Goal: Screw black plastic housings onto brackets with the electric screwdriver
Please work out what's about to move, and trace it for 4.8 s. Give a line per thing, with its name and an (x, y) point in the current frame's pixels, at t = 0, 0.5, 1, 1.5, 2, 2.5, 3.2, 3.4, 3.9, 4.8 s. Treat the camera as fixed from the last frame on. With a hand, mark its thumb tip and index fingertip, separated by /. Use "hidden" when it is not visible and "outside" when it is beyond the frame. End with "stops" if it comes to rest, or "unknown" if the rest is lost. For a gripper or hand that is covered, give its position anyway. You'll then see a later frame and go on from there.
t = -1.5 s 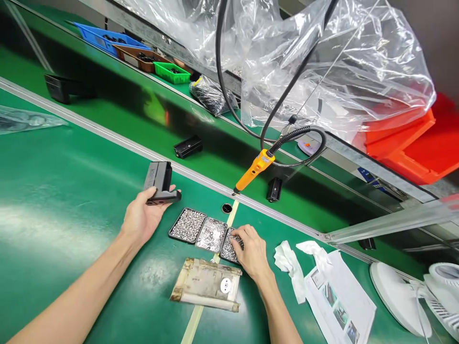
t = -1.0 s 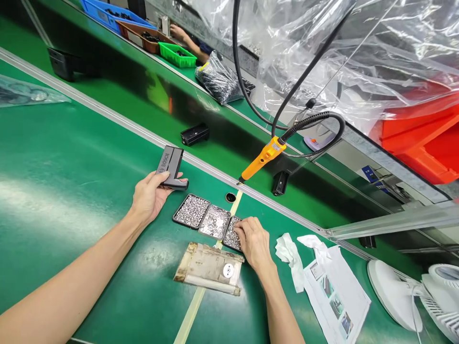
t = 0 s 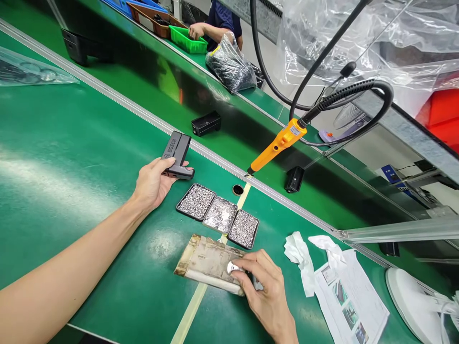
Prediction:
black plastic housing: (178, 156) (178, 156) (176, 155) (205, 176) (231, 199) (240, 214) (238, 266) (235, 268) stops
left hand: (175, 159)/(179, 156) (176, 159)/(178, 157) (175, 158)/(176, 154) (195, 176)/(208, 170) (212, 198)/(227, 187) (225, 212)/(227, 191) (214, 272)/(230, 237) (208, 274)/(226, 240) (211, 275)/(228, 243) (224, 216)/(222, 218)
right hand: (238, 271)/(233, 265) (239, 272)/(232, 266) (254, 266)/(249, 263) (240, 243)/(233, 234) (235, 225)/(238, 207) (269, 229)/(258, 219) (253, 284)/(265, 254) (250, 287)/(260, 256) (251, 288)/(253, 261) (278, 263)/(270, 247)

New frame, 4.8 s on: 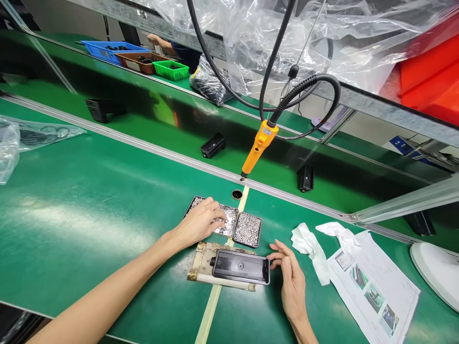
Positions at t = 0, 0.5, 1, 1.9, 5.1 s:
small metal washer: hidden hidden (226, 231) (241, 264) (242, 267)
left hand: (226, 220)/(226, 223) (223, 213)/(224, 219) (226, 228)/(224, 234) (226, 285)/(243, 266) (200, 189)/(195, 186)
right hand: (285, 256)/(276, 242) (277, 254)/(273, 243) (273, 255)/(270, 243) (272, 255)/(268, 247) (286, 228)/(276, 222)

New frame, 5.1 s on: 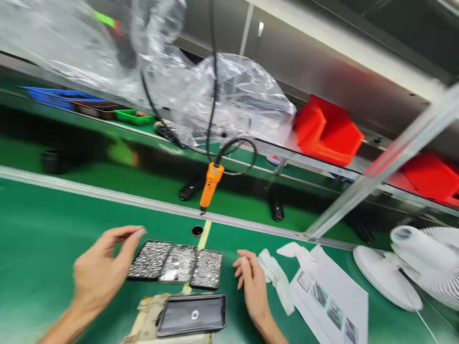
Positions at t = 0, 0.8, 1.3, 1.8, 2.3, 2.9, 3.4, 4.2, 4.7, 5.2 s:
black plastic housing: (192, 314) (192, 314) (192, 314) (192, 314) (192, 314) (194, 300) (196, 304) (194, 304) stops
orange electric screwdriver: (211, 185) (228, 207) (225, 223) (209, 225) (219, 220) (213, 194) stops
left hand: (150, 227)/(146, 226) (176, 254)/(181, 257) (187, 269)/(188, 260) (181, 270)/(184, 267) (185, 276)/(190, 254) (166, 324)/(186, 286) (169, 328)/(183, 291) (165, 318)/(180, 289) (161, 321)/(182, 287) (162, 322)/(180, 287)
right hand: (243, 254)/(236, 251) (217, 203)/(220, 196) (217, 213)/(214, 219) (194, 220)/(194, 228) (204, 215)/(206, 220) (202, 190)/(208, 195) stops

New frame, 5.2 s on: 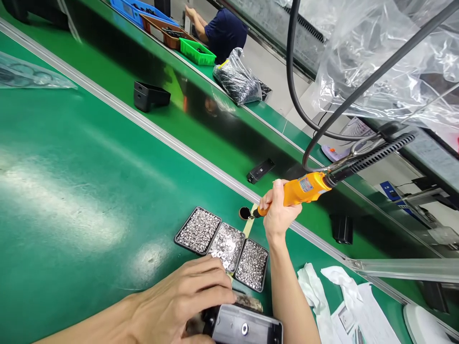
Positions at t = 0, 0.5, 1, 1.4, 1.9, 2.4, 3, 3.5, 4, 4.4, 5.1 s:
black plastic housing: (245, 327) (244, 327) (244, 328) (243, 331) (243, 328) (242, 328) (238, 327) (240, 320) (227, 259) (227, 246) (226, 251)
orange electric screwdriver: (296, 192) (295, 193) (299, 193) (363, 240) hidden hidden hidden (417, 291) (319, 189) stops
white wiping cloth: (313, 293) (313, 293) (313, 293) (313, 293) (313, 293) (313, 293) (313, 293) (313, 293) (313, 293) (285, 274) (234, 270)
left hand: outside/(241, 307) outside/(242, 305) outside/(241, 306) outside/(238, 310) outside/(235, 311) outside/(236, 311) outside/(239, 315) outside/(256, 320) (245, 253)/(246, 240) (231, 231)/(242, 238) (229, 233)/(238, 246)
right hand: (278, 180)/(278, 187) (277, 181)/(277, 187) (280, 180)/(280, 187) (338, 205)/(325, 210) (348, 340)/(336, 333) (326, 334)/(316, 327) outside (346, 250)/(344, 241) (323, 290)/(325, 275) (298, 303)/(287, 283) (239, 279)/(224, 286)

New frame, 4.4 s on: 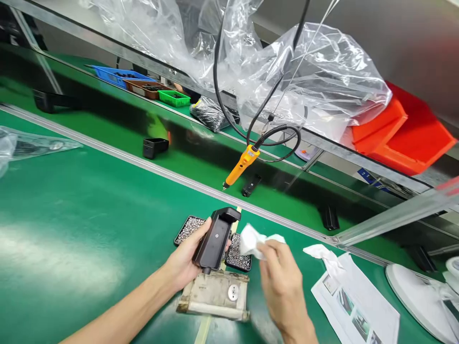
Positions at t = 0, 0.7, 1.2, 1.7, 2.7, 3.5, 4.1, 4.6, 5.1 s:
black plastic housing: (217, 239) (212, 239) (210, 241) (212, 241) (212, 243) (213, 244) (213, 245) (218, 248) (218, 251)
white wiping cloth: (256, 242) (218, 242) (215, 246) (244, 241) (212, 250) (216, 247) (216, 243) (304, 273) (305, 279)
left hand: (215, 222)/(226, 228) (213, 223)/(221, 230) (213, 222)/(223, 228) (211, 221)/(225, 228) (213, 224)/(225, 228) (213, 222)/(225, 227) (213, 224)/(221, 231) (217, 227)/(225, 235) (221, 231)/(223, 224)
right hand: (266, 257)/(257, 245) (220, 244)/(211, 250) (220, 246)/(211, 253) (248, 226)/(245, 227) (217, 248)/(208, 244) (223, 246)/(215, 247) (223, 248)/(211, 248) (309, 266)/(310, 255) (245, 229)/(239, 221)

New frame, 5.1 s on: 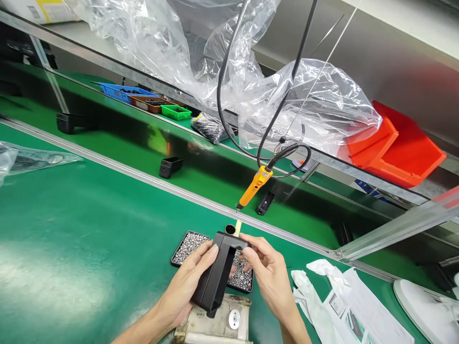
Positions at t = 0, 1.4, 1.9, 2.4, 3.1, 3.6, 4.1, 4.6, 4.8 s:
black plastic housing: (219, 272) (195, 167) (199, 174) stops
black plastic housing: (170, 167) (170, 167) (172, 168) (174, 168) (194, 242) stops
left hand: (222, 249)/(223, 240) (203, 170)/(200, 164) (190, 160)/(185, 156) (169, 166)/(175, 164) (191, 226)/(207, 226) stops

